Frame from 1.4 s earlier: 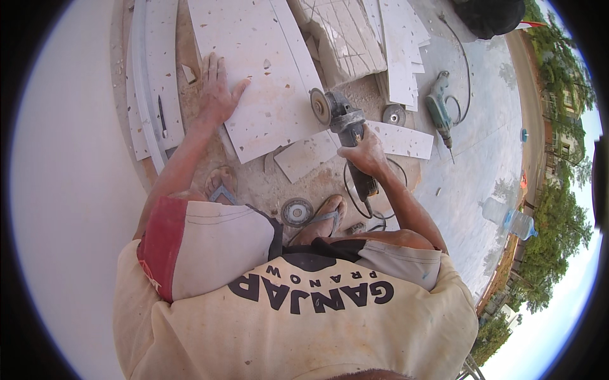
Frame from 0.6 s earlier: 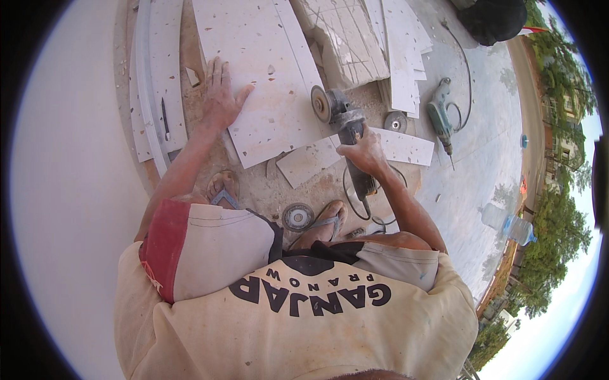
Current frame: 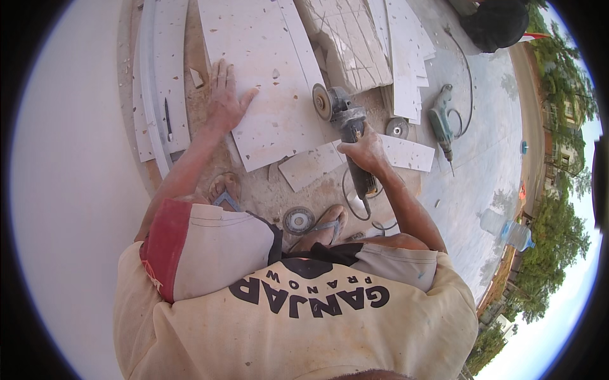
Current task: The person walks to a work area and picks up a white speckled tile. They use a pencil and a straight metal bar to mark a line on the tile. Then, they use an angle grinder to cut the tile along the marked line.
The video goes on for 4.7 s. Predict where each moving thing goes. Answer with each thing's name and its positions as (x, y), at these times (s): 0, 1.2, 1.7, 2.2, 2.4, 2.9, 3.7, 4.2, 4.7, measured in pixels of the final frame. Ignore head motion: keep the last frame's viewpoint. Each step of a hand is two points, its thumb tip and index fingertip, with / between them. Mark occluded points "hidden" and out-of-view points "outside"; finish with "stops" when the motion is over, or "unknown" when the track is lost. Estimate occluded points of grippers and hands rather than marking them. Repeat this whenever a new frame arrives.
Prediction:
angle grinder: (351, 129) (348, 113) (346, 107) (344, 99) (343, 96) (342, 90) (339, 81) (337, 74) (333, 65)
left hand: (254, 90)/(228, 64) (255, 90)/(229, 65) (255, 90)/(229, 65) (256, 91)/(230, 65) (255, 91)/(230, 65) (256, 91)/(230, 65) (256, 89)/(232, 64) (259, 63)/(233, 40) (261, 55)/(235, 33)
right hand: (344, 147)/(357, 127) (338, 130)/(354, 113) (338, 124)/(352, 108) (335, 116)/(350, 100) (335, 114)/(351, 98) (332, 108)/(353, 90) (328, 99)/(347, 84) (327, 92)/(347, 76) (324, 82)/(341, 69)

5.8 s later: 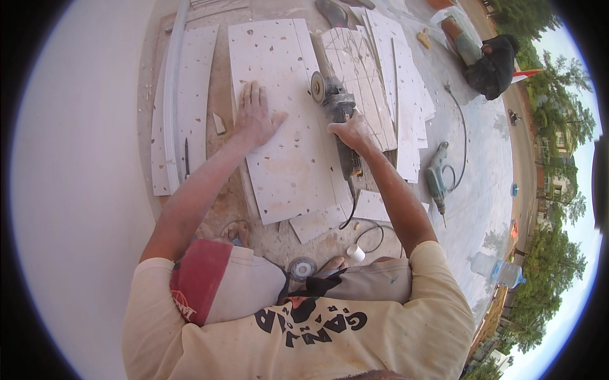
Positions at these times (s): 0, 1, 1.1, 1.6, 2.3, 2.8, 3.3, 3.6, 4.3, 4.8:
angle grinder: hidden (338, 97) (337, 97) (336, 90) (333, 81) (332, 74) (331, 69) (330, 66) (328, 59) (326, 54)

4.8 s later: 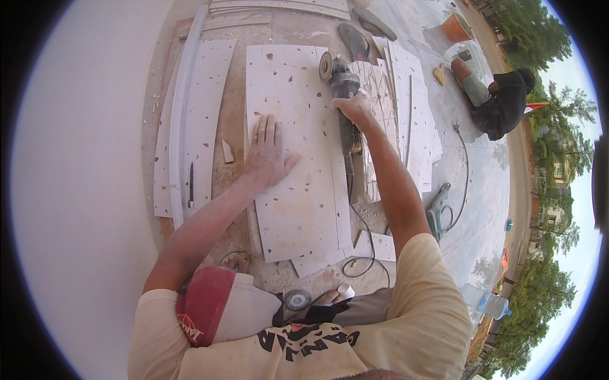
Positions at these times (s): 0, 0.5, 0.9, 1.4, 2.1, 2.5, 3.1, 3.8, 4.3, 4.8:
angle grinder: (344, 89) (345, 85) (344, 80) (343, 76) (342, 70) (341, 68) (340, 65) (339, 64) (340, 68) (342, 74)
right hand: (335, 104)/(348, 101) (334, 99)/(347, 96) (334, 95)/(343, 96) (333, 90)/(343, 92) (332, 84)/(342, 87) (331, 80)/(341, 83) (330, 76)/(339, 79) (329, 76)/(339, 77) (329, 80)/(339, 83) (330, 86)/(342, 89)

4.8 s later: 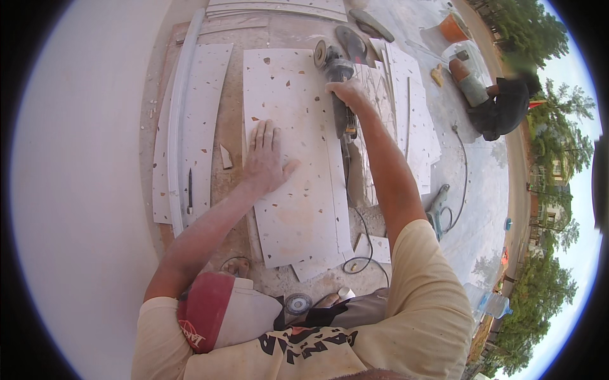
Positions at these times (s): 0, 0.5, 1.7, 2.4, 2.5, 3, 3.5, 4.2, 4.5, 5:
angle grinder: (340, 77) (341, 83) (344, 103) (350, 122) (349, 125) (350, 137) (350, 151) (353, 168) (354, 176) (356, 191)
right hand: (329, 89)/(340, 92) (330, 95)/(342, 96) (333, 117)/(347, 114) (336, 136)/(353, 128) (336, 140)/(352, 132) (339, 153)/(354, 144) (341, 167)/(358, 157) (344, 184)/(358, 173) (344, 192)/(361, 180) (346, 207)/(363, 191)

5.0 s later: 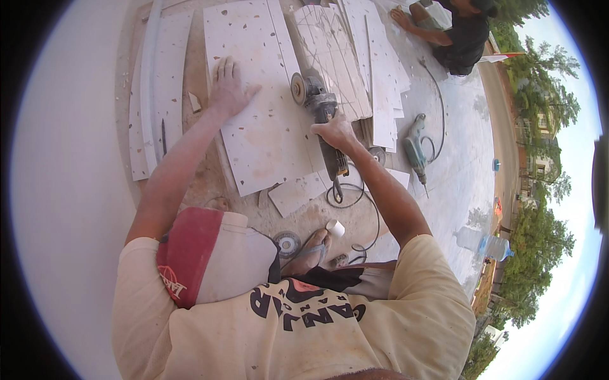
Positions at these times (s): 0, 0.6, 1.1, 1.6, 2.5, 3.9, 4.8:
angle grinder: (324, 114) (327, 125) (329, 134) (332, 143) (335, 159) (340, 180) (341, 189)
right hand: (315, 129)/(332, 116) (319, 141)/(335, 131) (320, 150)/(337, 137) (323, 159)/(337, 145) (327, 174)/(345, 155) (332, 195)/(349, 177) (334, 204)/(351, 185)

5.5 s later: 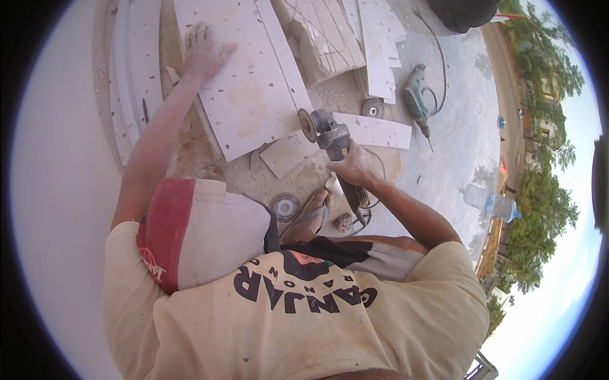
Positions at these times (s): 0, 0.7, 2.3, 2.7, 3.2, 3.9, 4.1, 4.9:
angle grinder: (337, 148) (334, 136) (327, 110) (325, 102) (322, 92) (320, 88) (320, 88) (316, 77)
right hand: (331, 165)/(349, 143) (328, 152)/(344, 134) (321, 127)/(335, 108) (318, 120)/(335, 104) (316, 109)/(329, 95) (314, 105)/(326, 91) (314, 104)/(327, 91) (306, 95)/(326, 79)

